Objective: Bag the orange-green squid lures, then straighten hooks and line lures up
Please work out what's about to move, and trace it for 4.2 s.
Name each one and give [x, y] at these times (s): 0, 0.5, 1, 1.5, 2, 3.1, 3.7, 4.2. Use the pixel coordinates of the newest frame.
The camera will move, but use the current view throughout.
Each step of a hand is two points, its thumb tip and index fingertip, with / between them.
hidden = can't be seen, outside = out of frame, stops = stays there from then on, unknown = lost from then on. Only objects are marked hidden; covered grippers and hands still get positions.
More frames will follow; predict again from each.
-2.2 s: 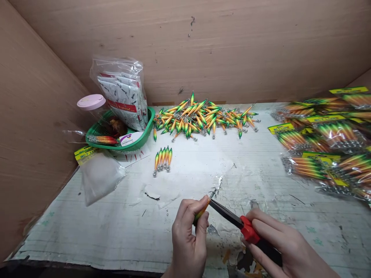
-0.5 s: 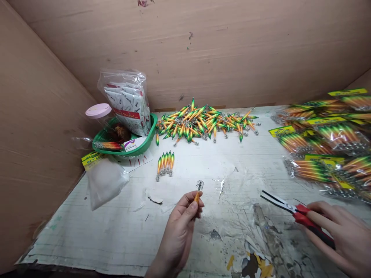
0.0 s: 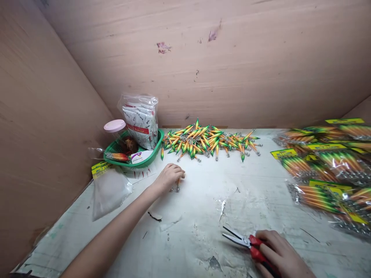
red and black pliers: [253, 245] [234, 226] stops
orange-green squid lure: hidden hidden hidden [194, 121] [189, 122] [201, 167] [209, 188] [189, 174]
orange-green squid lure: hidden hidden [199, 142] [241, 145] [264, 164] [231, 178] [224, 190] [222, 189]
left hand: [180, 176]/[184, 178] [194, 148]/[189, 149] [187, 142]/[185, 144] [189, 121]/[190, 121] [189, 116]/[187, 116] [201, 160]/[201, 153] [210, 183]/[214, 170] [198, 177]/[197, 169]
right hand: [256, 254]/[252, 251] [212, 169]/[212, 168] [198, 144]/[199, 145] [247, 145]/[247, 149] [269, 161]/[264, 160] [236, 174]/[233, 169] [227, 184]/[222, 177] [222, 185]/[224, 181]

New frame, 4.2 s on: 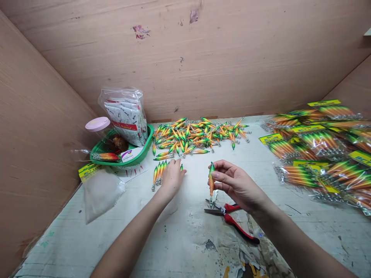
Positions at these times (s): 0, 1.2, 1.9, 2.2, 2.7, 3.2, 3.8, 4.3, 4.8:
red and black pliers: [226, 212] [246, 226] [243, 224] [243, 223] [243, 224] [242, 222] [243, 223] [243, 223] [241, 220]
orange-green squid lure: [212, 178] [204, 193] [204, 192] [201, 192] [204, 193] [201, 192] [204, 194] [205, 195] [202, 193]
left hand: [190, 169]/[189, 161] [216, 196]/[204, 193] [215, 193]/[203, 191] [212, 193]/[202, 192] [216, 194]/[203, 191] [212, 193]/[201, 191] [216, 194]/[203, 192] [216, 195]/[205, 193] [213, 193]/[204, 192]
right hand: [211, 174]/[214, 170] [253, 240]/[252, 246] [247, 235]/[251, 244] [248, 233]/[253, 244] [248, 235]/[252, 245] [245, 235]/[249, 242] [245, 235]/[250, 241] [244, 235]/[248, 241] [243, 230]/[250, 239]

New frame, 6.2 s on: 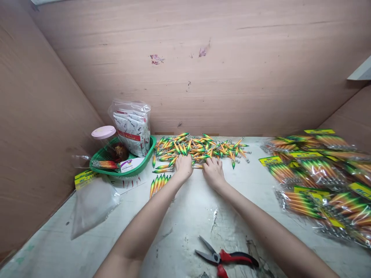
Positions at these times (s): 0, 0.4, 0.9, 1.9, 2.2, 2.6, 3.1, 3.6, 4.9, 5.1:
red and black pliers: [221, 261] [221, 261] [221, 261] [221, 261] [221, 261] [221, 261] [221, 261] [221, 261] [246, 277] [245, 277]
orange-green squid lure: hidden hidden [187, 163] [200, 193] [202, 196] [202, 198] [193, 199] [167, 199] [178, 193] [178, 193]
orange-green squid lure: [199, 166] [197, 169] [207, 168] [218, 188] [218, 199] [214, 204] [205, 204] [178, 200] [191, 219] [193, 219]
left hand: [194, 163]/[191, 159] [193, 163]/[190, 159] [191, 171]/[191, 162] [203, 200]/[203, 182] [205, 203]/[205, 185] [206, 205]/[205, 187] [198, 204]/[199, 188] [170, 202]/[173, 186] [200, 221]/[201, 204] [202, 222]/[203, 205]
right hand: [203, 166]/[204, 167] [197, 168]/[199, 165] [209, 170]/[208, 171] [220, 189]/[213, 185] [219, 201]/[210, 192] [216, 205]/[208, 195] [208, 205]/[200, 197] [181, 200]/[177, 188] outside outside

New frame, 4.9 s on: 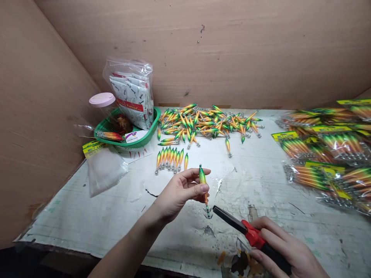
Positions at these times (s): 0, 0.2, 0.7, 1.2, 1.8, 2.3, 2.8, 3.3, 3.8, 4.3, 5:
red and black pliers: [251, 233] [250, 234] [253, 235] [220, 227] [214, 225] stops
orange-green squid lure: [203, 184] [205, 184] [209, 194] [195, 159] hidden hidden hidden hidden hidden hidden hidden
orange-green squid lure: hidden hidden hidden hidden [188, 130] [198, 148] [207, 165] [197, 163] [191, 161] stops
orange-green squid lure: [228, 145] [228, 145] [228, 145] [228, 145] [228, 145] [226, 152] [220, 164] [211, 166] [194, 162] stops
orange-green squid lure: hidden hidden hidden hidden hidden hidden hidden hidden hidden [214, 127] [216, 151]
left hand: [210, 187]/[210, 173] [212, 188]/[213, 174] [214, 198]/[221, 186] [195, 166]/[194, 154] [199, 133]/[194, 131] [204, 137]/[201, 140] [216, 159]/[216, 157] [204, 160]/[201, 156] [184, 140]/[182, 134] [176, 122]/[176, 123] unknown
right hand: [255, 251]/[254, 254] [256, 249]/[250, 248] [264, 247]/[260, 249] [226, 238]/[227, 231] [228, 142]/[230, 145] [226, 150]/[231, 155] [222, 165]/[222, 166] [208, 165]/[214, 168] [211, 142]/[208, 140] [211, 126]/[215, 128] [216, 140]/[221, 142]

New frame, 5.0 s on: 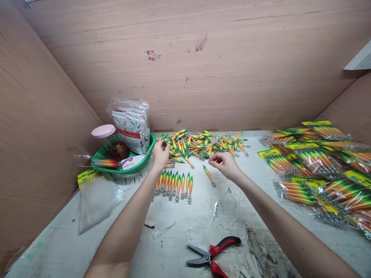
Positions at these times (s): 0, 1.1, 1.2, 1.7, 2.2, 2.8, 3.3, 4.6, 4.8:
orange-green squid lure: hidden [201, 188] [201, 188] [200, 185] [194, 186] stops
orange-green squid lure: [208, 174] [214, 190] [215, 191] [211, 190] [201, 186] stops
orange-green squid lure: hidden hidden hidden hidden hidden hidden hidden [210, 196] [210, 205]
orange-green squid lure: hidden hidden hidden hidden hidden hidden [153, 152] [242, 193] [241, 195]
right hand: [206, 163]/[212, 165] [215, 186]/[213, 186] [216, 186]/[214, 187] [204, 185]/[210, 188] [193, 168]/[195, 167] [168, 154]/[169, 150] [151, 155]/[152, 151] [241, 186]/[234, 183] [238, 187]/[233, 184]

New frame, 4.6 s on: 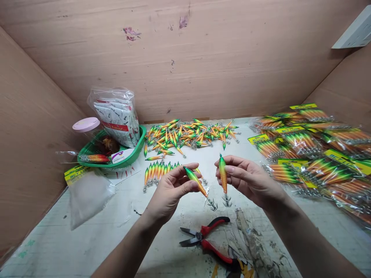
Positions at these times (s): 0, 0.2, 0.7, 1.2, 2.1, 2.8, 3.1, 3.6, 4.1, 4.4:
orange-green squid lure: [195, 179] [197, 188] [193, 205] [194, 212] stops
orange-green squid lure: [223, 173] [222, 174] [213, 171] [192, 174] stops
orange-green squid lure: hidden hidden hidden hidden [153, 151] [170, 169] [173, 172] [178, 177] [184, 206] [188, 211]
orange-green squid lure: hidden hidden hidden hidden [170, 145] [221, 150] [222, 154] [215, 165] [209, 169] [208, 171]
left hand: [198, 183]/[196, 166] [200, 189]/[201, 175] [194, 211]/[195, 199] [157, 166]/[161, 162] [156, 153]/[155, 152] [175, 171]/[172, 160] [178, 171]/[177, 159] [184, 172]/[185, 156] [189, 210]/[189, 199] [187, 189]/[187, 188]
right hand: [226, 168]/[221, 166] [223, 169]/[220, 167] [208, 167]/[214, 167] [192, 168]/[195, 170] [168, 145]/[172, 146] [225, 156]/[229, 153] [227, 154]/[228, 154] [219, 160]/[211, 154] [213, 164]/[206, 157] [208, 166]/[205, 162]

